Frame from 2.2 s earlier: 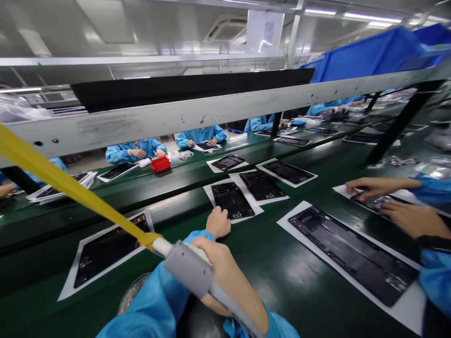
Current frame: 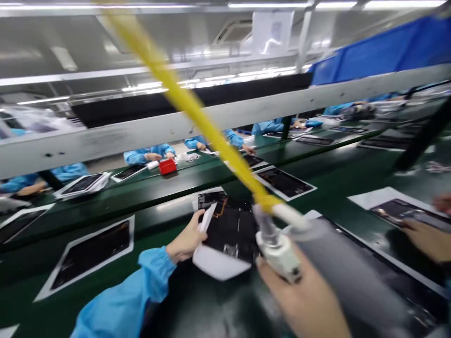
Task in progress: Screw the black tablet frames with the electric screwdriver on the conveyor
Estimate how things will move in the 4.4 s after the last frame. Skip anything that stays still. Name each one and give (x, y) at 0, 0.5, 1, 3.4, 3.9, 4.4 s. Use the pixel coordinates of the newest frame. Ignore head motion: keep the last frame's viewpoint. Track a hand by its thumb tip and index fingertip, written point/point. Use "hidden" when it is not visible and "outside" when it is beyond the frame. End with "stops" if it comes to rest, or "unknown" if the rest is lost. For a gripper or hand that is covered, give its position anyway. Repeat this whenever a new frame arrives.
white electric screwdriver: (278, 252) (213, 272) (162, 282) hidden hidden hidden
black tablet frame on white sheet: (229, 230) outside outside outside stops
black tablet frame on white sheet: (211, 199) (211, 199) (211, 199) outside outside outside
left hand: (211, 235)/(206, 212) outside outside outside outside outside
right hand: (261, 259)/(259, 245) (190, 273)/(204, 254) (146, 290)/(157, 271) unknown

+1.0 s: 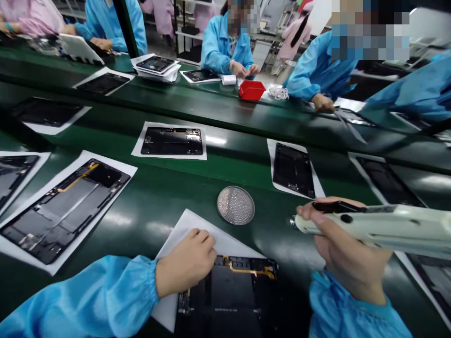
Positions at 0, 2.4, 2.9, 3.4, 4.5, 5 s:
white electric screwdriver: (377, 225) hidden hidden hidden (283, 209) (284, 209)
black tablet frame on white sheet: (229, 299) (130, 137) stops
black tablet frame on white sheet: (292, 169) (219, 289) (207, 283) (226, 285) (242, 304) (244, 305)
left hand: (208, 258)/(206, 257) (201, 241)/(202, 244) (202, 227)/(204, 229) (196, 237)/(203, 236) (222, 249)/(226, 246) (222, 250)/(226, 247)

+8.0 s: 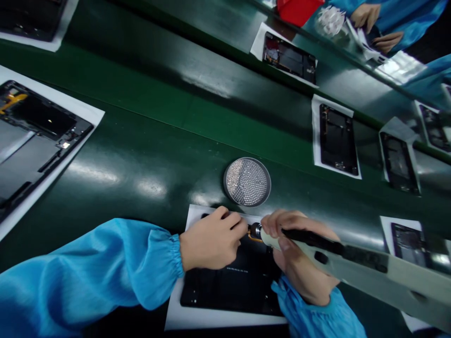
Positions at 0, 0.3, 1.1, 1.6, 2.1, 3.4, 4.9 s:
white electric screwdriver: (359, 268) (384, 270) (346, 211) (350, 215) (355, 263) (346, 258) hidden
black tablet frame on white sheet: (234, 269) (234, 268) (231, 270) (232, 270) (233, 270) (234, 271) (235, 235)
left hand: (242, 239)/(237, 236) (244, 241)/(241, 232) (246, 244)/(245, 233) (244, 244)/(242, 233) (243, 239)/(238, 235) (244, 241)/(237, 236) (224, 216)/(228, 211)
right hand: (276, 234)/(284, 230) (293, 231)/(307, 219) (269, 196)/(280, 188) (276, 198)/(288, 187) (282, 235)/(293, 224) (276, 232)/(285, 220) unknown

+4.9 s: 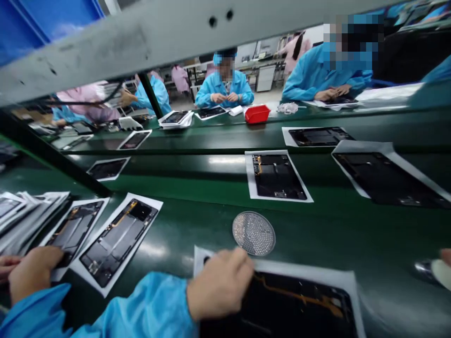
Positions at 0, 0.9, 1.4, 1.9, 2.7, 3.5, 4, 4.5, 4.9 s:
white electric screwdriver: hidden (431, 230) (422, 240) (409, 253) (294, 233) (314, 252) (305, 265) (300, 268) (299, 271)
black tablet frame on white sheet: (276, 308) (177, 170) stops
black tablet frame on white sheet: (277, 176) (277, 176) (289, 187) (268, 330) (245, 313) (249, 314) (248, 317) (250, 321) (252, 324)
left hand: (240, 265)/(244, 261) (246, 191)/(243, 188) (270, 193)/(266, 189) (225, 275)/(240, 273) (252, 283)/(249, 286) (255, 282)/(256, 285) (261, 286)/(257, 291) (263, 301)/(259, 297) (264, 310)/(263, 299)

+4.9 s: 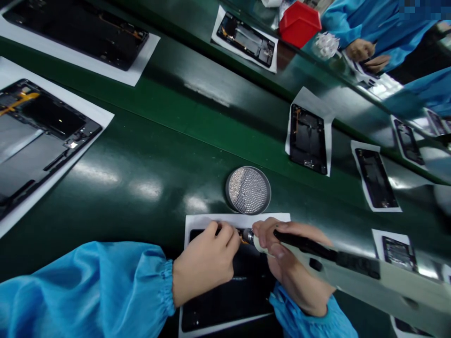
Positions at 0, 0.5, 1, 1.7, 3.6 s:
white electric screwdriver: (349, 270) (341, 270) (371, 233) (349, 222) (421, 273)
left hand: (233, 253)/(230, 241) (229, 253)/(232, 233) (235, 254)/(241, 234) (243, 263)/(240, 235) (224, 233)/(223, 231)
right hand: (272, 245)/(280, 231) (266, 241)/(273, 234) (291, 209)/(313, 198) (278, 202)/(291, 194) (309, 233)/(329, 218)

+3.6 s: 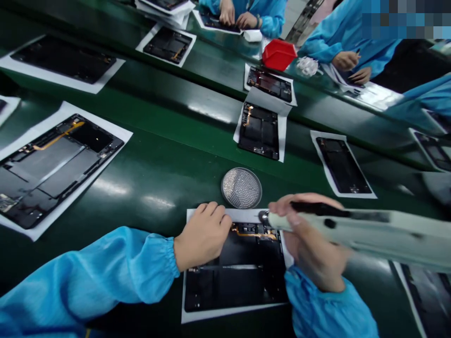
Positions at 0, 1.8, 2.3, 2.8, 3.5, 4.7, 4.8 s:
white electric screwdriver: (359, 230) (377, 184) (402, 196) (449, 219) (305, 185) (341, 221) (342, 221)
black tablet frame on white sheet: (236, 267) (163, 90) stops
black tablet frame on white sheet: (259, 131) (259, 131) (326, 180) (254, 258) (237, 249) (243, 256) (243, 255)
right hand: (284, 213)/(297, 199) (351, 178)/(335, 174) unknown

